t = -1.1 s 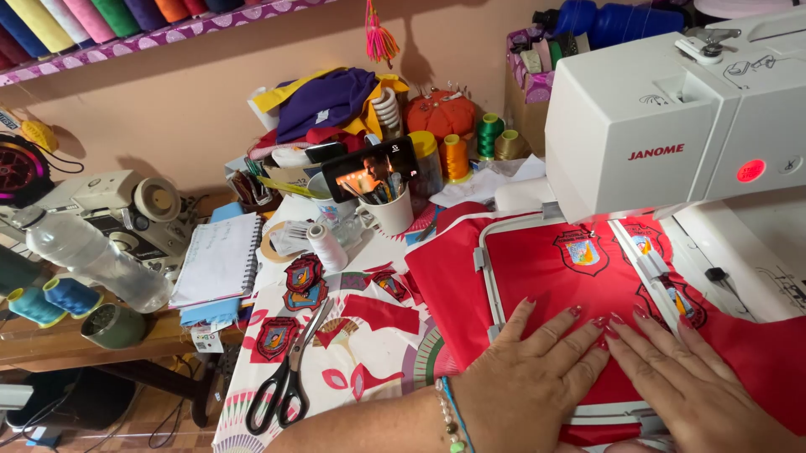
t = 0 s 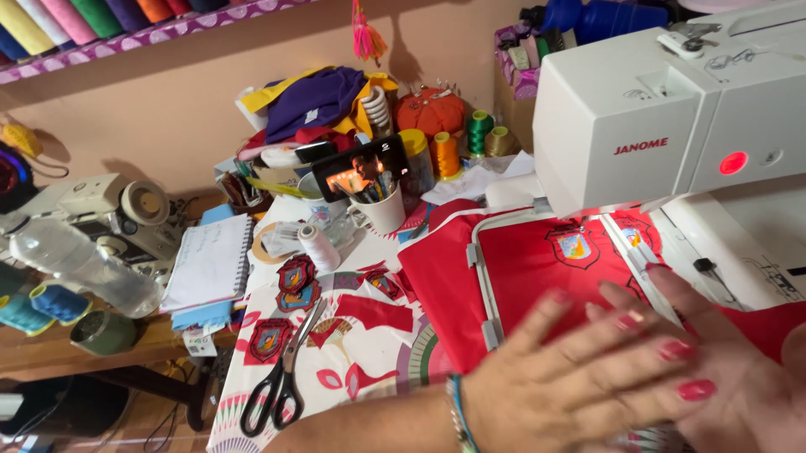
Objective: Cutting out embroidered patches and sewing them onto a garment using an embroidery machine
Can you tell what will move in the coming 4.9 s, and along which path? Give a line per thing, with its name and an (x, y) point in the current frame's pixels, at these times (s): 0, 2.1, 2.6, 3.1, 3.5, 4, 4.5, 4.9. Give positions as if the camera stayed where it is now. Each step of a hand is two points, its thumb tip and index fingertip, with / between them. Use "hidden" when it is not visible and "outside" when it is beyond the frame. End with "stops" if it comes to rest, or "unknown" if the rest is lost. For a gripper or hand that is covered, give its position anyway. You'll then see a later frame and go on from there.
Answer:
red embroidered shield patch: (270, 340) (256, 338) (236, 338) (311, 372) (302, 399) (272, 392) (277, 394) (287, 395)
black-handled scissors: hidden hidden hidden hidden (407, 434) (416, 415) (399, 388) (391, 382)
left hand: (631, 443)/(675, 376) (255, 337)/(239, 333) (234, 337)/(219, 331) (320, 375)/(311, 353) (316, 395)/(331, 392) (305, 384)/(307, 362) (315, 387)/(312, 362) (324, 385)/(325, 376)

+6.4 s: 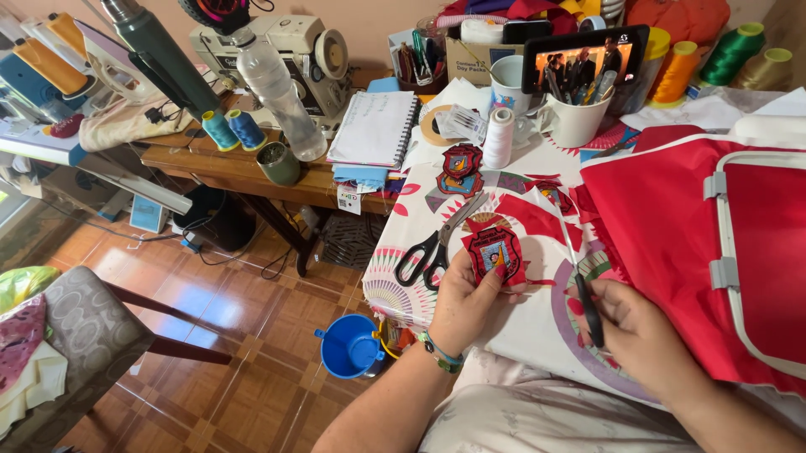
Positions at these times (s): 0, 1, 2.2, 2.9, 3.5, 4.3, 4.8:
red embroidered shield patch: (494, 253) (488, 250) (492, 252) (511, 267) (513, 268) (520, 270) (523, 271)
black-handled scissors: (578, 274) (551, 291) (556, 285) (550, 314) (556, 311) (557, 307) (563, 304)
left hand: (503, 266)/(504, 257) (497, 260)/(501, 247) (499, 265)/(500, 253) (508, 279)/(517, 255) (513, 274)/(520, 253) (519, 286)/(527, 254) (521, 288)/(531, 263)
right hand: (583, 319)/(573, 294) (567, 338)/(578, 293) (569, 323)/(575, 285) (579, 344)/(536, 340) (583, 339)/(541, 338) (599, 331)/(539, 337) (607, 330)/(541, 328)

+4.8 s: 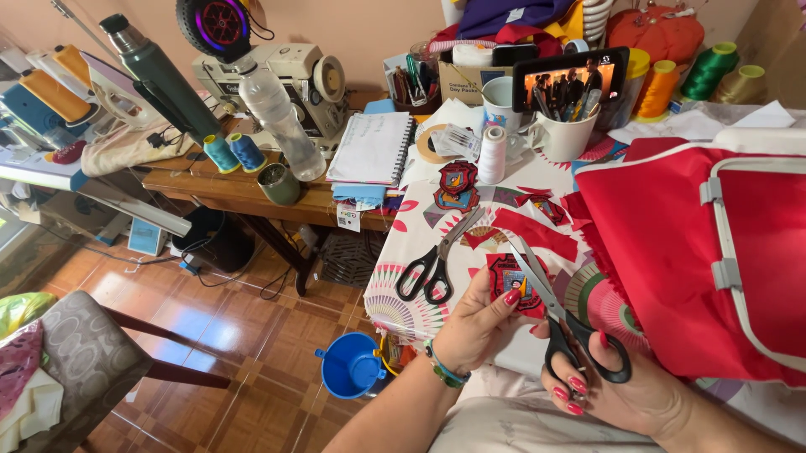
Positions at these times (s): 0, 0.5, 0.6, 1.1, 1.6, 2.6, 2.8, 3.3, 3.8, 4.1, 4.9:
black-handled scissors: (555, 313) (555, 314) (556, 313) (568, 312) (561, 320) (549, 298) (549, 298) (564, 297) (555, 301) (547, 297) (560, 295)
left hand: (515, 298)/(523, 274) (518, 297)/(524, 270) (518, 299)/(521, 271) (519, 290)/(524, 266) (522, 290)/(528, 273) (529, 296)/(537, 278) (527, 296)/(537, 280) (524, 291)/(536, 278) (527, 296)/(535, 283) (531, 300)/(540, 278) (526, 298)/(534, 273)
right hand: (599, 337)/(536, 338) (591, 342)/(538, 338) (586, 341)/(538, 336) (576, 360)/(583, 309) (580, 371)/(582, 313) (565, 342)/(568, 294) (564, 343)/(568, 293) (567, 334)/(568, 307) (570, 348)/(574, 293) (562, 343)/(568, 293) (564, 330)/(565, 304)

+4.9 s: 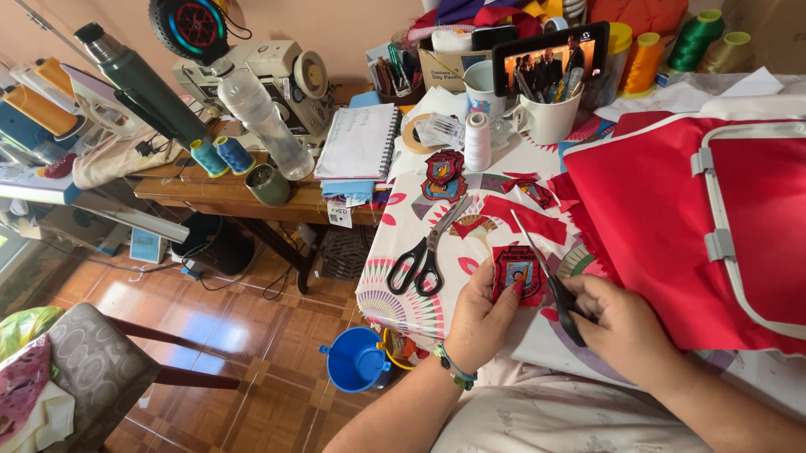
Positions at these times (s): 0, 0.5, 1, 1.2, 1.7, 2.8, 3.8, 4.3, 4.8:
red embroidered shield patch: (518, 273) (510, 266) (499, 214) (516, 221) (525, 230) (523, 230) (538, 244) (531, 248) (528, 248)
black-handled scissors: (553, 281) (569, 288) (572, 277) (567, 277) (568, 281) (570, 284) (578, 292) stops
left hand: (517, 286)/(523, 260) (499, 271)/(513, 263) (514, 225)/(522, 225) (529, 233)/(536, 215) (537, 241)/(547, 232) (539, 245)/(545, 233) (554, 257)/(567, 270) (527, 253)/(540, 235) (524, 255)/(538, 242)
right hand: (558, 316)/(559, 289) (573, 331)/(557, 306) (572, 316)/(555, 299) (572, 314)/(549, 297) (569, 312)/(554, 305) (570, 315)/(557, 307) (583, 324)/(569, 317) (581, 327)/(570, 320) (570, 326)/(569, 320)

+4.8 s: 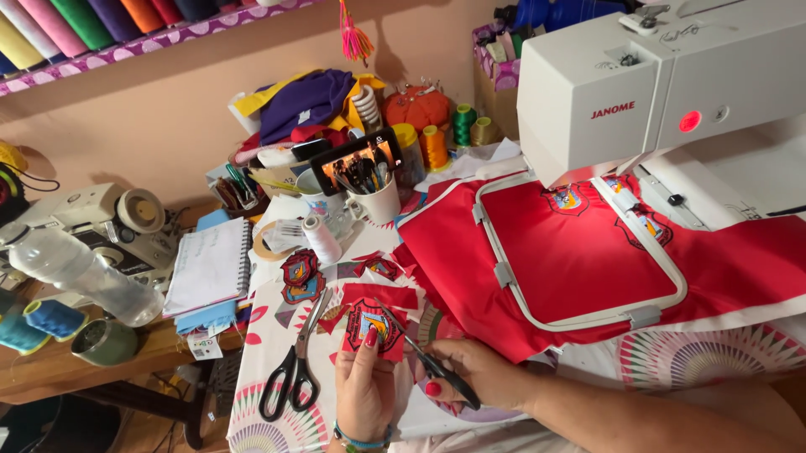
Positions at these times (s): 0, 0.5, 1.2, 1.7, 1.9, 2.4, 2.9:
black-handled scissors: (426, 359) (418, 357) (424, 335) stops
left hand: (371, 336)/(382, 318) (389, 332)/(391, 322) (355, 329)/(316, 303) (484, 263)/(484, 245) (631, 94)/(622, 58) (626, 33)/(610, 23) (591, 31)/(580, 30)
right hand: (420, 390)/(423, 382) (418, 393)/(413, 379) (457, 409)/(443, 363) (732, 99)/(688, 72) outside (668, 10)/(631, 13) (681, 13)/(627, 16)

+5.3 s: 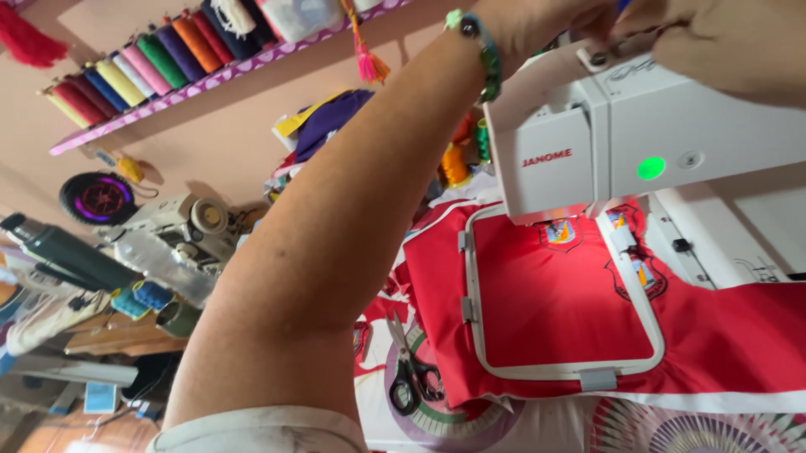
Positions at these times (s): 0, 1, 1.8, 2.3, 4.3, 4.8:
left hand: outside/(588, 40) (572, 41)/(590, 48) (598, 5)/outside outside unknown
right hand: (670, 44)/(609, 39) (656, 49)/(637, 67) (673, 52)/(613, 54) (668, 48)/(610, 43) unknown

